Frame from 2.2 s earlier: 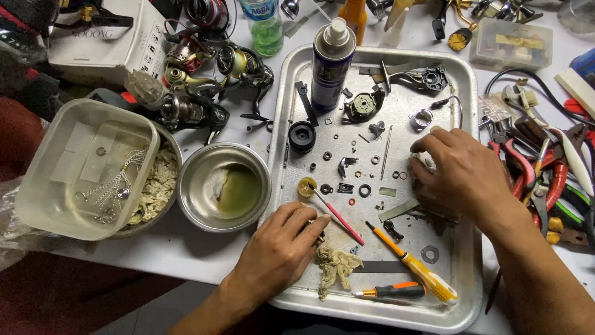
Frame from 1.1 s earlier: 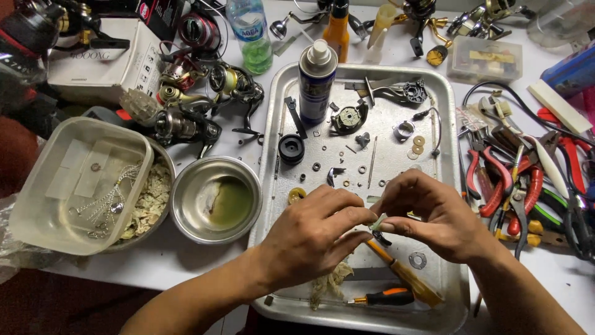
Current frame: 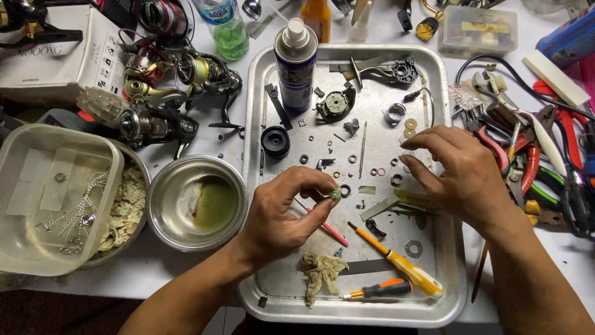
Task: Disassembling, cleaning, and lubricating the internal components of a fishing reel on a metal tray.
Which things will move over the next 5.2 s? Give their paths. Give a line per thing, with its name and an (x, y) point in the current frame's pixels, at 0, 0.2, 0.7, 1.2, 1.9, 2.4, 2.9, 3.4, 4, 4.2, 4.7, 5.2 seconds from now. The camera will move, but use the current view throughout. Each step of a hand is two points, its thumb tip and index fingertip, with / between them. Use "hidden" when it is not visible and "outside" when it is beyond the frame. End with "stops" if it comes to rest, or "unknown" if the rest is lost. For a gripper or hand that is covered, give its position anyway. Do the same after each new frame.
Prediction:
small green reel part: (336, 194) (332, 188) (321, 183) (317, 175) (317, 173) (317, 173) (319, 175) (320, 176) (321, 178) stops
left hand: (332, 202)/(331, 191) (335, 200)/(326, 184) (324, 192)/(314, 180) (318, 185)/(311, 168) (317, 185)/(312, 168) (318, 185)/(311, 169) (319, 186)/(314, 171) (321, 185)/(314, 171) (322, 185)/(316, 172) (322, 186)/(316, 173) stops
right hand: (402, 159)/(405, 147) (415, 148)/(415, 141) (414, 148)/(422, 140) (421, 142)/(435, 143) (437, 136)/(436, 129) (423, 147)/(437, 143) (426, 197)/(439, 185) (424, 195)/(435, 189) (433, 194)/(444, 188) (431, 199)/(442, 189) (422, 189)/(429, 180) (421, 182)/(430, 170)

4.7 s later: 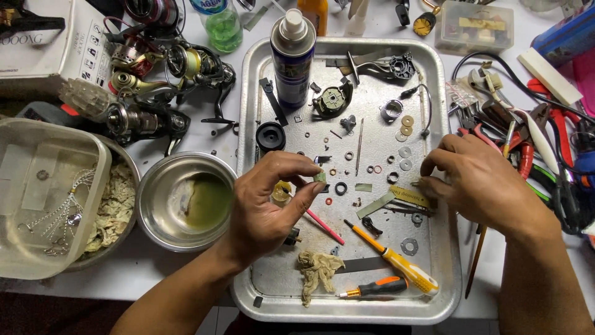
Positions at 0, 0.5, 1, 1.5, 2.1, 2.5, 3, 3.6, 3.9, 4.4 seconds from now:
metal tweezers: (409, 206) (409, 206) (409, 206) (399, 203) (424, 174) (429, 163) (425, 153) stops
tan sandpaper strip with printing: (411, 196) (411, 196) (411, 196) (399, 186) (409, 189) (408, 199) (414, 207) hidden hidden hidden
left hand: (320, 186)/(314, 173) (324, 189)/(318, 175) (325, 192)/(319, 177) stops
right hand: (419, 186)/(426, 178) (418, 180)/(427, 167) (412, 199)/(424, 189) (402, 205)/(413, 200) (434, 179)/(442, 178) (433, 170)/(453, 165) (431, 204)/(414, 201) (380, 204)/(382, 202) (396, 190)/(385, 192) (398, 202)/(392, 200)

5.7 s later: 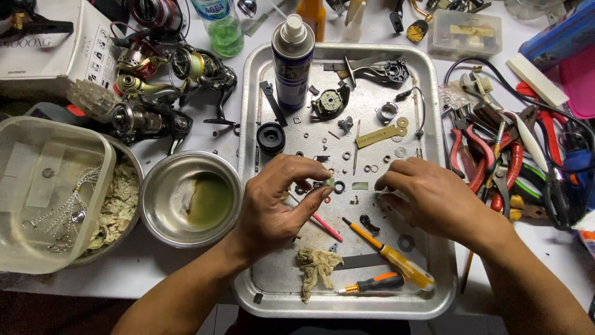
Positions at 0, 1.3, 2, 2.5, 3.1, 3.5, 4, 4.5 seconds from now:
small green reel part: (329, 181) (305, 170) (321, 184) (320, 186) (325, 188) stops
pink-handled small brush: (316, 218) (390, 176) (397, 180) (401, 178) (412, 187) (406, 193) (408, 174) (412, 189)
left hand: (328, 190)/(326, 177) (306, 180)/(299, 159) (322, 193)/(312, 163) (320, 197)/(308, 169) (323, 198)/(320, 183) (325, 197)/(322, 183) (324, 197)/(319, 175) (325, 199)/(315, 165)
right hand: (385, 198)/(382, 187) (391, 192)/(385, 166) (402, 192)/(371, 184) (404, 184)/(374, 183) (409, 195)/(381, 189) (401, 197)/(372, 197) (407, 180)/(383, 179) (407, 190)/(382, 189)

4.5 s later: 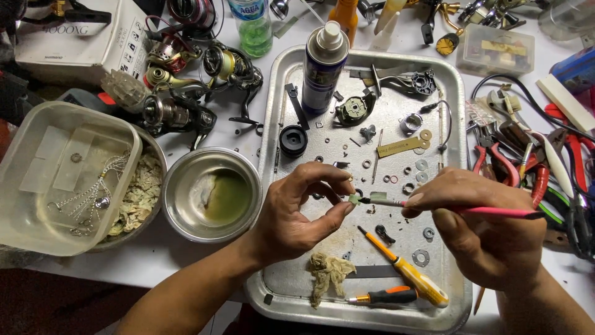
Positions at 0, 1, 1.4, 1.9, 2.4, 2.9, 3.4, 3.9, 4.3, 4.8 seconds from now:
small green reel part: (354, 199) (354, 206) (354, 207) (359, 215) (360, 216) (362, 215) (363, 207) (354, 195) stops
pink-handled small brush: (449, 208) (446, 212) (438, 230) (433, 236) (442, 208) (401, 198) (406, 192) (434, 224) (406, 246) (407, 252)
left hand: (351, 208)/(346, 174) (351, 216)/(348, 176) (354, 217)/(346, 173) (359, 224)/(355, 187) (358, 222)/(340, 173) (358, 222)/(337, 177) (360, 218)/(358, 197) (349, 201)/(348, 189) stops
right hand: (440, 208)/(412, 204) (433, 212)/(413, 206) (422, 213)/(402, 222) (413, 222)/(396, 228) (428, 213)/(405, 204) (375, 226)/(373, 202) (376, 222)/(384, 195) (418, 226)/(399, 204) (385, 246)/(374, 218) (388, 243)/(384, 227)

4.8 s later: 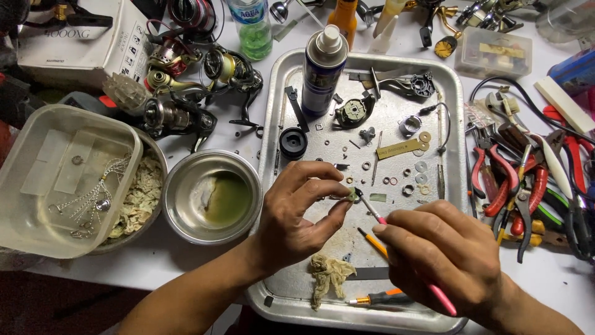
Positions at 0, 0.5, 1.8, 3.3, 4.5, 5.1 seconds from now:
small green reel part: (353, 195) (354, 197) (360, 213) (352, 200) (369, 227) (365, 221)
pink-handled small brush: (406, 253) (417, 261) (396, 209) (435, 244) (465, 239) (398, 211)
left hand: (350, 201)/(345, 191) (348, 201)/(346, 193) (357, 220)/(356, 203) (347, 201)/(344, 198) (365, 233)/(370, 219) (361, 225)/(358, 214)
right hand: (388, 244)/(383, 228) (399, 254)/(386, 236) (373, 221)/(369, 202) (417, 247)/(397, 226) (453, 242)/(423, 230) (376, 231)/(372, 213)

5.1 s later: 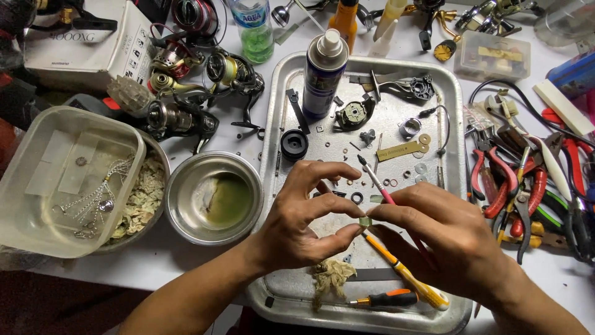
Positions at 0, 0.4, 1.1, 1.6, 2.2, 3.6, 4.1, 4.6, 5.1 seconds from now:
small green reel part: (365, 221) (367, 221) (361, 205) (359, 204) (358, 203) (366, 218) (358, 203) (354, 199) (352, 196)
pink-handled small brush: (398, 212) (399, 211) (431, 226) (431, 236) (428, 255) (401, 225) (417, 221) (392, 260) (470, 231)
left hand: (361, 225)/(358, 215) (362, 229)/(362, 213) (357, 212)/(354, 201) (355, 209)/(353, 202) (354, 207)/(351, 202) (363, 227)/(358, 207) (352, 207)/(349, 200) (347, 198)/(344, 197) (341, 194)/(338, 194)
right hand: (376, 232)/(372, 214) (377, 230)/(374, 212) (413, 228)/(394, 212) (413, 227)/(402, 220) (406, 244)/(402, 233) (373, 230)/(372, 209) (398, 217)/(389, 201) (371, 247)/(371, 228) (441, 208)/(427, 201)

